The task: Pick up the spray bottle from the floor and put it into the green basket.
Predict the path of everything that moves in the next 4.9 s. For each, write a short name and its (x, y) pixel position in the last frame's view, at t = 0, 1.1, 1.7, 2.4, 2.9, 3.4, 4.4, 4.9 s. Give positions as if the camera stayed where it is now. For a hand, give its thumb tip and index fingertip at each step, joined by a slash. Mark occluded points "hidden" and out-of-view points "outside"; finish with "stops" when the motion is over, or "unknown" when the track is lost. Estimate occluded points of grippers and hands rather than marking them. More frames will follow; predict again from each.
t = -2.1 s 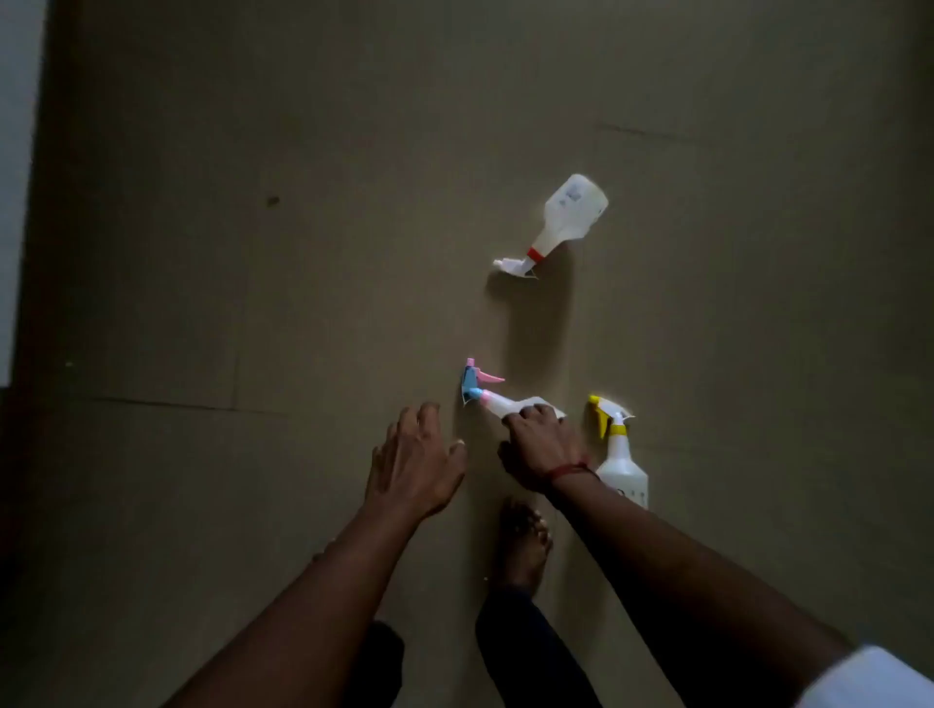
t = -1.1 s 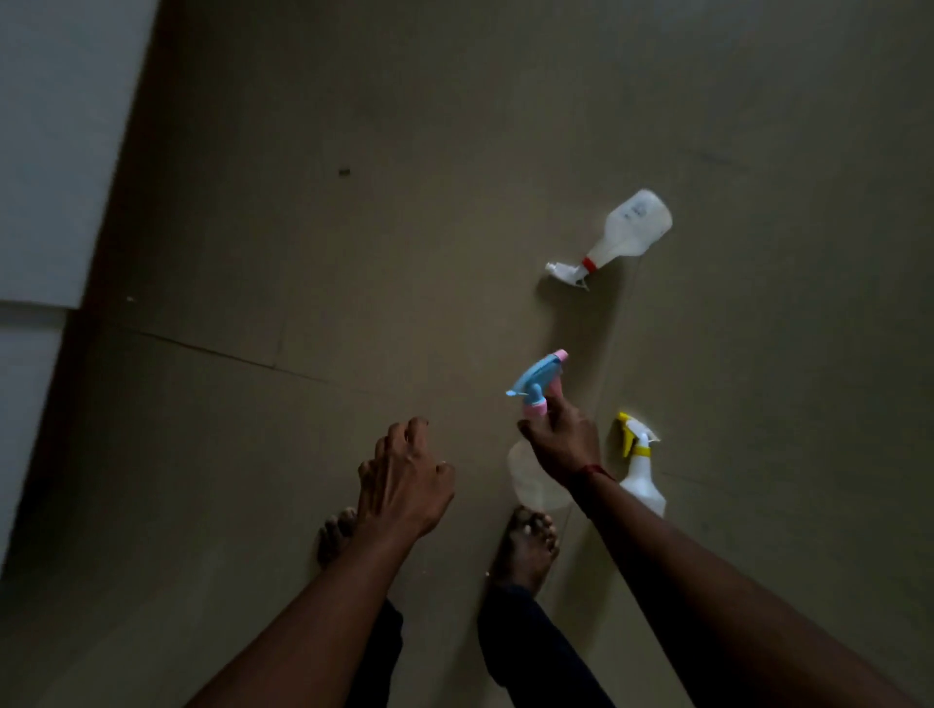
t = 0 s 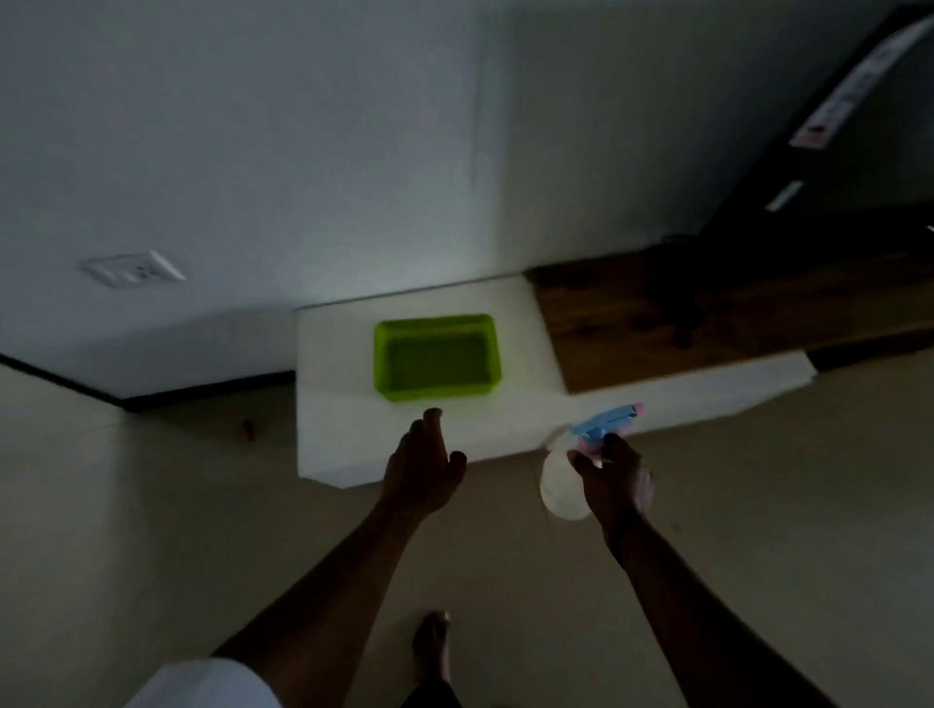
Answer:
spray bottle with blue and pink trigger: (575, 470) (404, 342) stops
left hand: (459, 451)/(433, 407) (386, 370)/(352, 360) (401, 377)/(383, 385) (401, 380)/(370, 365) (473, 529)/(442, 499) outside outside outside
right hand: (570, 452)/(581, 443) (398, 333)/(400, 324) (395, 337)/(395, 331) (466, 374)/(473, 346) (566, 531)/(578, 506) outside outside outside

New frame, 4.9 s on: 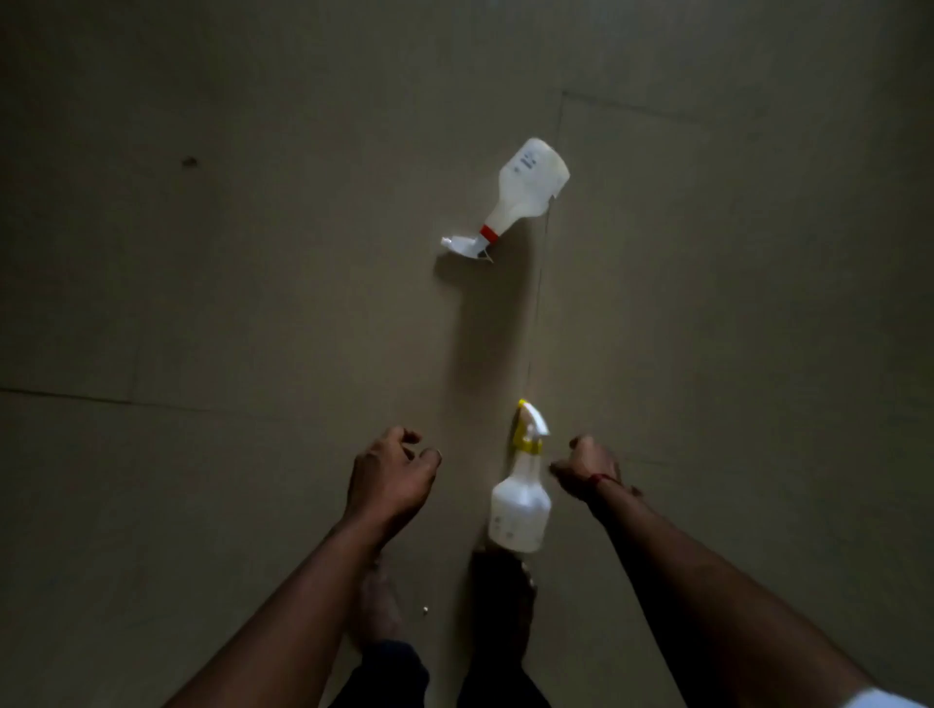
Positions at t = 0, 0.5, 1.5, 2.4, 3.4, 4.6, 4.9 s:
spray bottle with yellow trigger: (521, 493) (426, 458) (280, 475) hidden hidden hidden hidden
left hand: (435, 446)/(420, 437) (363, 478)/(360, 483) outside unknown
right hand: (558, 466)/(571, 457) (427, 430)/(455, 428) (92, 428)/(145, 253) unknown

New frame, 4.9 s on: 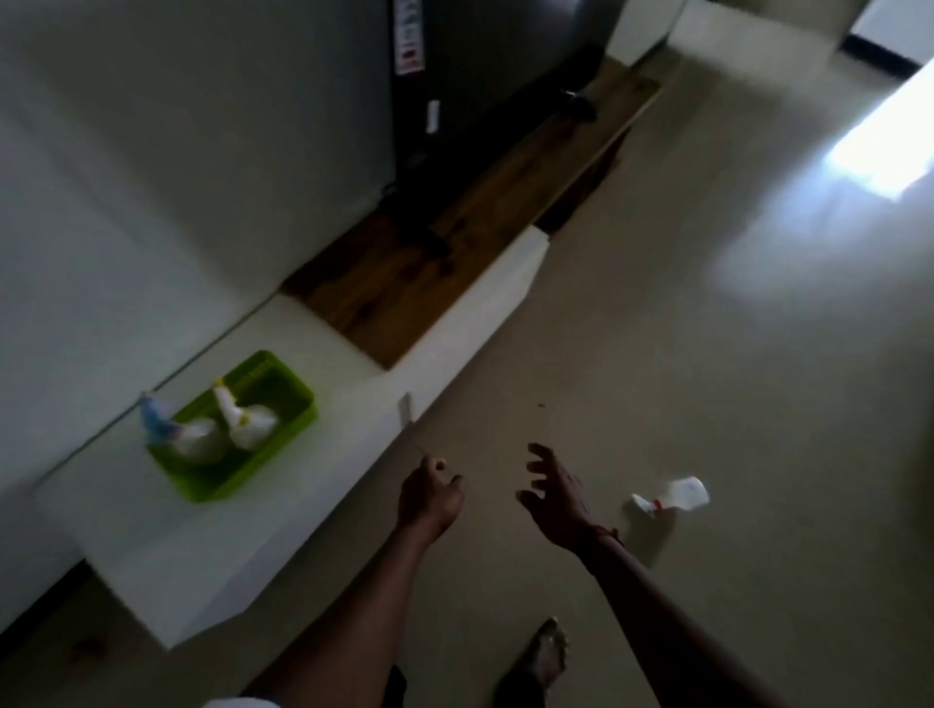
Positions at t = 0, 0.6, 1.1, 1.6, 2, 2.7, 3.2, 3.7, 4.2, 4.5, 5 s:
white spray bottle with red collar: (679, 496) (679, 496) (679, 496) (679, 496) (687, 502) (657, 469) (555, 388) (362, 374) (258, 347) (238, 360) (248, 376)
left hand: (462, 476)/(445, 466) (688, 535)/(666, 521) (704, 486)/(687, 477) (647, 485)/(636, 478) (628, 490)/(619, 483) (622, 453)/(607, 446) (504, 384)/(483, 380) (330, 416)/(304, 423) (226, 408)/(205, 419) (210, 409)/(197, 418) (221, 417)/(205, 422)
right hand: (519, 495)/(530, 445) (758, 572)/(761, 534) (750, 526)/(734, 497) (684, 499)/(675, 492) (668, 507)/(667, 510) (665, 446)/(660, 439) (565, 356)/(562, 348) (364, 338)/(364, 325) (255, 339)/(251, 326) (234, 353)/(225, 338) (240, 375)/(234, 362)

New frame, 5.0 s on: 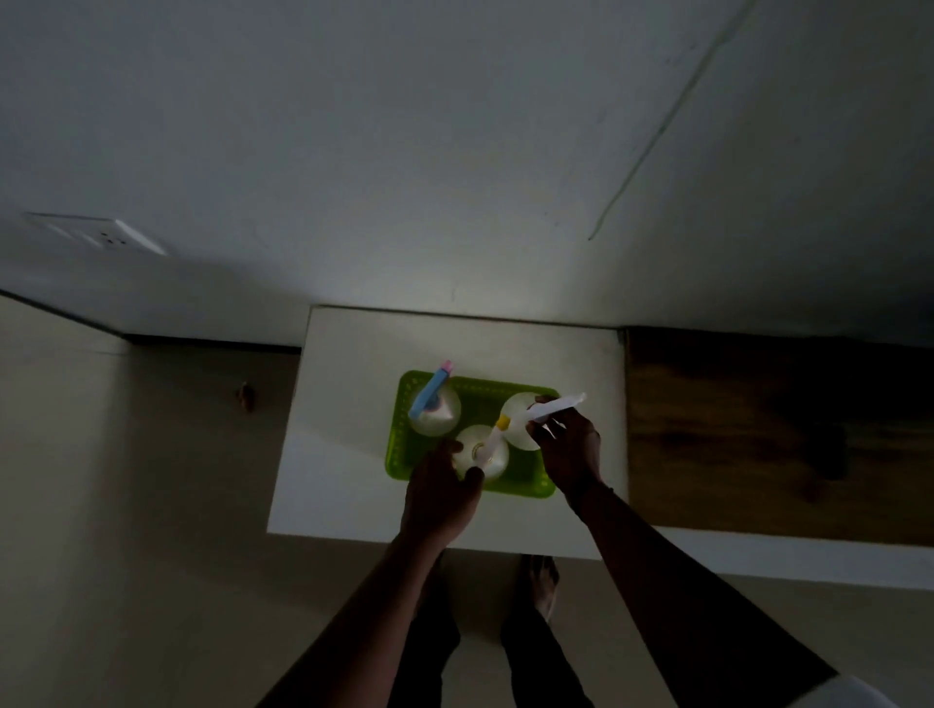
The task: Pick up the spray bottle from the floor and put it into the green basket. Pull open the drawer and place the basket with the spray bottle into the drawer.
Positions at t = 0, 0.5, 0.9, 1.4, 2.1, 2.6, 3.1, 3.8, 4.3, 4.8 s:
white drawer: (788, 569) (788, 569) (788, 569) (788, 569) (788, 569) (788, 569) (793, 573) (776, 567) (779, 588) (778, 624)
left hand: (480, 465)/(462, 442) (473, 462)/(456, 439) (461, 473)/(449, 452) (417, 489)/(400, 468) (651, 630)/(629, 589) (700, 665)/(678, 593) (681, 641)/(667, 574) (693, 663)/(677, 588) (698, 702)/(680, 630) outside/(679, 689)
right hand: (529, 429)/(536, 405) (531, 445)/(539, 411) (540, 487)/(555, 449) (524, 519)/(526, 507) (715, 642)/(717, 596) (746, 666)/(749, 609) (754, 632)/(754, 578) (746, 644)/(752, 579) (760, 692)/(758, 620) outside/(770, 699)

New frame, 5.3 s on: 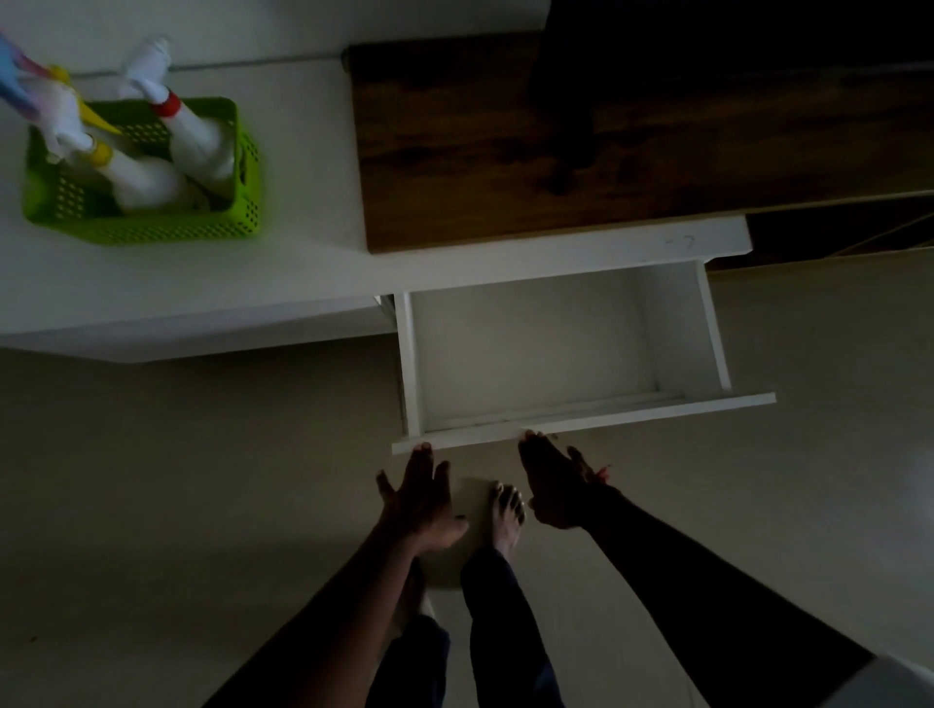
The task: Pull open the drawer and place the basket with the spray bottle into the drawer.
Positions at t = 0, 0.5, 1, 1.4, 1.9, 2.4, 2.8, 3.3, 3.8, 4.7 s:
spray bottle with blue and pink trigger: (32, 99) (32, 99) (32, 99) (32, 99) (32, 99) (123, 200) (216, 286) (426, 304) (492, 328) (501, 332)
spray bottle with yellow trigger: (131, 174) (131, 174) (131, 174) (131, 174) (131, 174) (207, 251) (307, 322) (483, 354) (540, 362) (537, 362)
white spray bottle with red collar: (193, 136) (193, 136) (193, 136) (193, 136) (193, 136) (264, 208) (348, 263) (531, 305) (575, 321) (570, 330)
green plastic basket: (144, 174) (144, 174) (144, 174) (144, 174) (146, 171) (217, 244) (307, 311) (474, 337) (529, 352) (529, 350)
left hand: (465, 517)/(442, 454) (456, 531)/(442, 467) (346, 383)/(320, 334) (73, 245)/(45, 247) (42, 208)/(44, 194) (125, 291)/(121, 289) (232, 365)/(205, 378) (389, 373)/(372, 375) (462, 382)/(449, 384) (471, 392)/(460, 377)
right hand: (530, 496)/(522, 431) (539, 513)/(527, 449) (405, 340)/(407, 290) (256, 212)/(270, 221) (227, 201)/(244, 199) (311, 278)/(308, 268) (422, 331)/(410, 330) (573, 385)/(565, 367) (608, 375)/(601, 367) (597, 378)/(593, 375)

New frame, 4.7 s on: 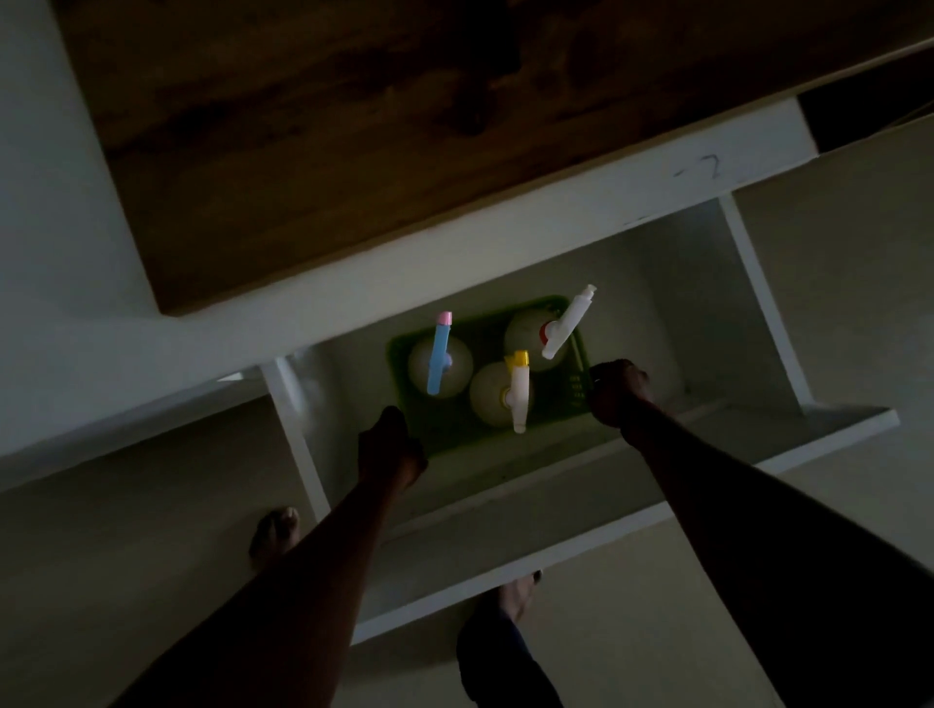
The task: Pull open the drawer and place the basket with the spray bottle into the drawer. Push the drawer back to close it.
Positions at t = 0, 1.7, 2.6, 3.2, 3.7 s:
white drawer: (562, 445) (562, 442) (508, 314) (496, 293) (488, 282)
left hand: (422, 451)/(403, 431) (523, 688)/(464, 589) (411, 495)/(391, 392) (369, 478)/(347, 375) (332, 473)/(333, 371)
right hand: (594, 392)/(588, 386) (601, 575)/(586, 492) (492, 407)/(512, 314) (437, 408)/(454, 325) (417, 406)/(430, 322)

